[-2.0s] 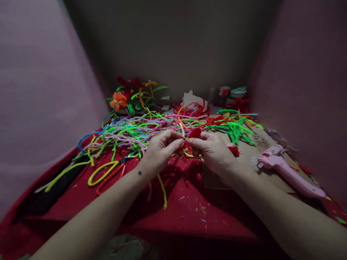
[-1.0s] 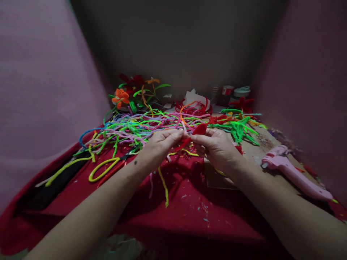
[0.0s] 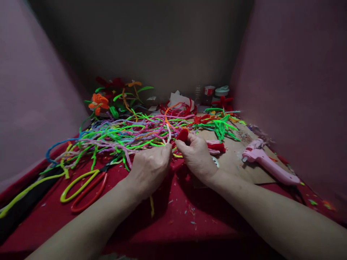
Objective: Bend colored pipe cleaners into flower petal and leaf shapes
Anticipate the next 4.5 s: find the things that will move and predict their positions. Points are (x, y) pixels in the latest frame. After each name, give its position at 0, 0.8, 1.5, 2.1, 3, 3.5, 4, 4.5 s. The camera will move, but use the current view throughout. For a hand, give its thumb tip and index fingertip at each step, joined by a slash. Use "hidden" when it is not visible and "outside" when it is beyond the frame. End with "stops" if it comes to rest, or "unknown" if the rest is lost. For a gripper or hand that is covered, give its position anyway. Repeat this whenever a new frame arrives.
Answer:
red pipe cleaner petal: (183, 135) (195, 125) (210, 132) (190, 121) (176, 123) (177, 123) (175, 124) (172, 126)
left hand: (169, 153)/(168, 154) (181, 135)/(180, 136) (199, 136)/(195, 138) (177, 135)/(178, 133) (175, 133)/(177, 136) (177, 134)/(176, 139) (178, 136)/(176, 142) (177, 140)/(179, 141)
right hand: (178, 142)/(178, 147) (159, 180)/(167, 188) (158, 181)/(172, 187) (186, 123)/(186, 125) (179, 131)/(181, 131) (178, 131)/(180, 131) (179, 129)/(179, 131) (177, 131)/(178, 136)

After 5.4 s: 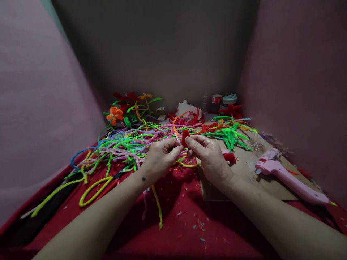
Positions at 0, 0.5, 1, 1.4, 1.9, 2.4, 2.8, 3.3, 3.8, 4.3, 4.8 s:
red pipe cleaner petal: (185, 137) (188, 140) (187, 147) (186, 142) (192, 142) (195, 140) (190, 136) (190, 132) (184, 144) (180, 153) (181, 154)
left hand: (183, 148)/(181, 156) (181, 150)/(180, 158) (183, 152)/(181, 159) (181, 148)/(177, 156) (182, 147)/(179, 156) (185, 145)/(182, 152) (179, 143)/(178, 149) (182, 137)/(180, 142) (182, 146)/(183, 148) (178, 152)/(175, 159) (179, 155)/(176, 161)
right hand: (187, 139)/(186, 145) (186, 144)/(186, 142) (187, 141)/(185, 143) (191, 137)/(187, 139) (186, 143)/(186, 148) (189, 140)/(190, 142) (190, 140)/(190, 143) (194, 138)/(196, 141) (187, 143)/(183, 142) (184, 153)/(184, 157) (184, 155)/(184, 159)

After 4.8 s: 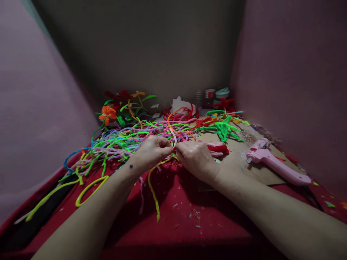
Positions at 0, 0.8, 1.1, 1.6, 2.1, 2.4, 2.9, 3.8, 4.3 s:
red pipe cleaner petal: (176, 149) (180, 142) (182, 141) (181, 138) (182, 139) (179, 141) (182, 129) (214, 140) (214, 140)
left hand: (173, 150)/(170, 156) (175, 143)/(170, 150) (175, 143)/(173, 150) (175, 143)/(175, 145) (174, 143)/(174, 149) (174, 142)/(171, 150) (178, 131)/(176, 133) (184, 100)/(184, 102) (194, 118)/(194, 118)
right hand: (178, 149)/(179, 154) (178, 145)/(178, 141) (177, 144)/(178, 143) (179, 142)/(179, 141) (178, 141)/(177, 142) (181, 135)/(179, 140) (164, 167)/(162, 173) (157, 185)/(168, 188) (156, 180)/(159, 184)

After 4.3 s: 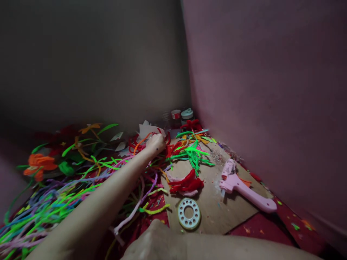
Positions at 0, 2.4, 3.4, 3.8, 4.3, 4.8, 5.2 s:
long red pipe cleaner: hidden hidden (142, 187) (124, 207) (123, 203) (107, 200) (102, 205)
right hand: outside outside (145, 184)/(142, 180) (132, 207)/(131, 208) (128, 224)/(130, 229) (126, 226)/(128, 225) (125, 233)/(134, 220)

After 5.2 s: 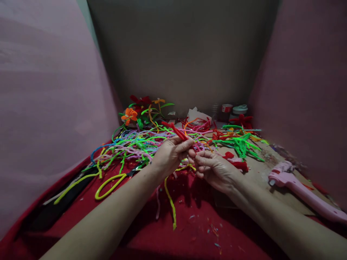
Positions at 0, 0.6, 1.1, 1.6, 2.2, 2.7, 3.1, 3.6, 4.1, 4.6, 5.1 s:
long red pipe cleaner: (183, 137) (187, 137) (186, 140) (187, 143) (190, 144) (190, 144) (190, 143) (197, 144) (201, 149) (191, 155) (198, 149)
left hand: (194, 141)/(194, 145) (189, 137)/(187, 142) (195, 147)/(194, 150) (196, 148)/(193, 149) (199, 153)/(197, 151) (198, 152)/(196, 153) (199, 152)/(196, 155) (198, 151)/(199, 151) (197, 155)/(195, 156) (193, 163)/(188, 166) (196, 150)/(197, 146)
right hand: (194, 158)/(196, 157) (195, 157)/(200, 161) (193, 159)/(195, 165) (197, 157)/(195, 159) (195, 159)/(196, 161) (197, 159)/(198, 159) (198, 158)/(199, 159) (201, 155)/(202, 156) (199, 159)/(202, 163) (196, 167)/(195, 173) (200, 153)/(199, 157)

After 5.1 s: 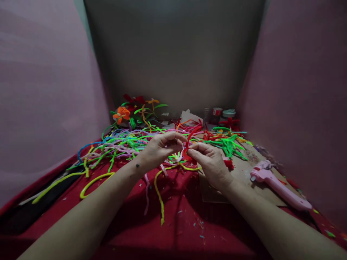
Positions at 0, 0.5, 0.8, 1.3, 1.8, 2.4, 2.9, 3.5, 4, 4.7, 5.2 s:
long red pipe cleaner: (187, 147) (188, 144) (185, 144) (182, 143) (185, 149) (184, 161) (182, 160) (186, 161) (184, 158) (184, 167) (183, 171)
left hand: (185, 148)/(187, 145) (184, 152)/(180, 157) (184, 153)/(180, 157) (181, 146)/(178, 152) (182, 154)/(176, 158) (183, 151)/(181, 156) (184, 151)/(182, 154) (186, 150)/(185, 152) (185, 149)/(183, 152) (186, 150)/(181, 156) (188, 154)/(185, 159)
right hand: (189, 151)/(188, 155) (186, 157)/(185, 164) (185, 157)/(183, 162) (184, 153)/(184, 161) (190, 150)/(184, 142) (184, 158)/(186, 166) (185, 157)/(184, 163) (181, 158)/(180, 162) (180, 161)/(182, 166) (182, 158)/(182, 163) (181, 164)/(181, 165)

